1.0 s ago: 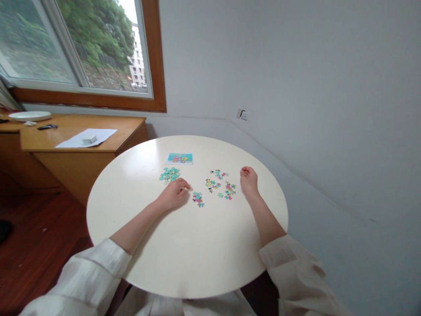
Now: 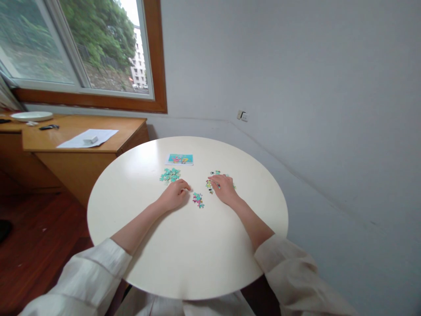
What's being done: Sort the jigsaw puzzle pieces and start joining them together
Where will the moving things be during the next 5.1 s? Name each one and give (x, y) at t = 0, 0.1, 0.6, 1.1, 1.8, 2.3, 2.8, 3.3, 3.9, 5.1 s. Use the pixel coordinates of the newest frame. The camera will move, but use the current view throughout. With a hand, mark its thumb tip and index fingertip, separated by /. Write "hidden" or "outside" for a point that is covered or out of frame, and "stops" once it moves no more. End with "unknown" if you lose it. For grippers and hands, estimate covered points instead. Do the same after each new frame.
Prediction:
right hand: (212, 182)/(208, 180) (209, 184)/(205, 182) (209, 184)/(205, 186) (209, 184)/(204, 184) (205, 190)/(200, 189) (202, 189)/(201, 187) (206, 188)/(204, 188) (206, 188)/(207, 186) (206, 188)/(207, 187) (211, 187)/(211, 187)

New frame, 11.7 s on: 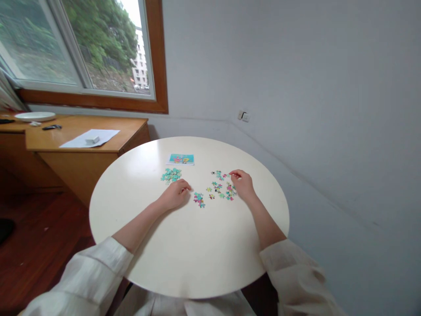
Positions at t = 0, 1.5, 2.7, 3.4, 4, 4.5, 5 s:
right hand: (233, 177)/(229, 176) (230, 185)/(227, 183) (230, 186)/(228, 184) (229, 184)/(228, 184) (229, 186)/(229, 184) (228, 186)/(228, 184) (230, 183)/(226, 180)

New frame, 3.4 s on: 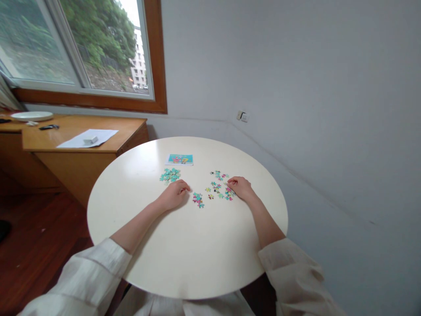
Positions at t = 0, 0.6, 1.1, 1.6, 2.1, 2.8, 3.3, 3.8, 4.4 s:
yellow puzzle piece with a dark spot: (227, 176) (227, 176) (227, 176) (227, 176) (228, 176) (227, 177) (219, 182) (213, 186) (213, 188)
right hand: (228, 185)/(227, 184) (228, 186)/(228, 184) (227, 186)/(227, 184) (229, 183)/(225, 180) (228, 181)/(226, 179) (228, 180)/(225, 179) (219, 183)/(217, 182) (212, 188)/(213, 188) (212, 188)/(212, 189)

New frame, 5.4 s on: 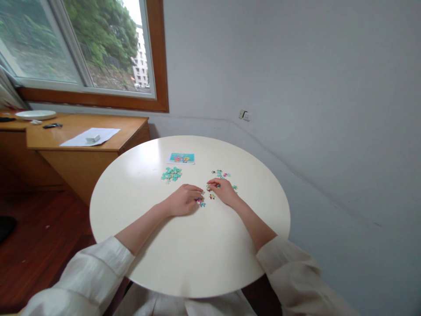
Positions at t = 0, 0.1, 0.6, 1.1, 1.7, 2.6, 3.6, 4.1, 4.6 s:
left hand: (192, 201)/(204, 201) (193, 203)/(204, 204) (194, 205)/(206, 203) (195, 205)/(205, 204) (200, 199)/(207, 194) stops

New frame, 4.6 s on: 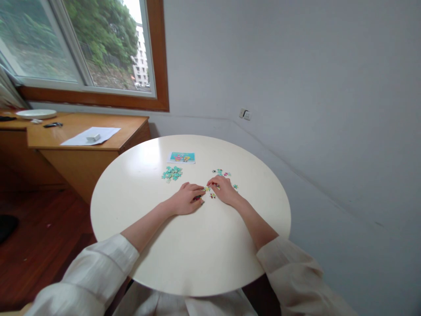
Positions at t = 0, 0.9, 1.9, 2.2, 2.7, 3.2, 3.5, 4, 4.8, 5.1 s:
left hand: (202, 201)/(207, 196) (193, 185)/(198, 187) (193, 189)/(198, 191) (193, 190)/(199, 191) (193, 191)/(199, 193) (202, 198)/(208, 191) (204, 199)/(209, 193) stops
right hand: (211, 185)/(207, 187) (214, 185)/(205, 189) (213, 193)/(213, 192) (213, 197)/(213, 196) (212, 197)/(211, 194) (207, 194)/(207, 194) (207, 193)/(207, 193) (210, 188)/(209, 189) (205, 192)/(207, 194) (206, 193)/(206, 194)

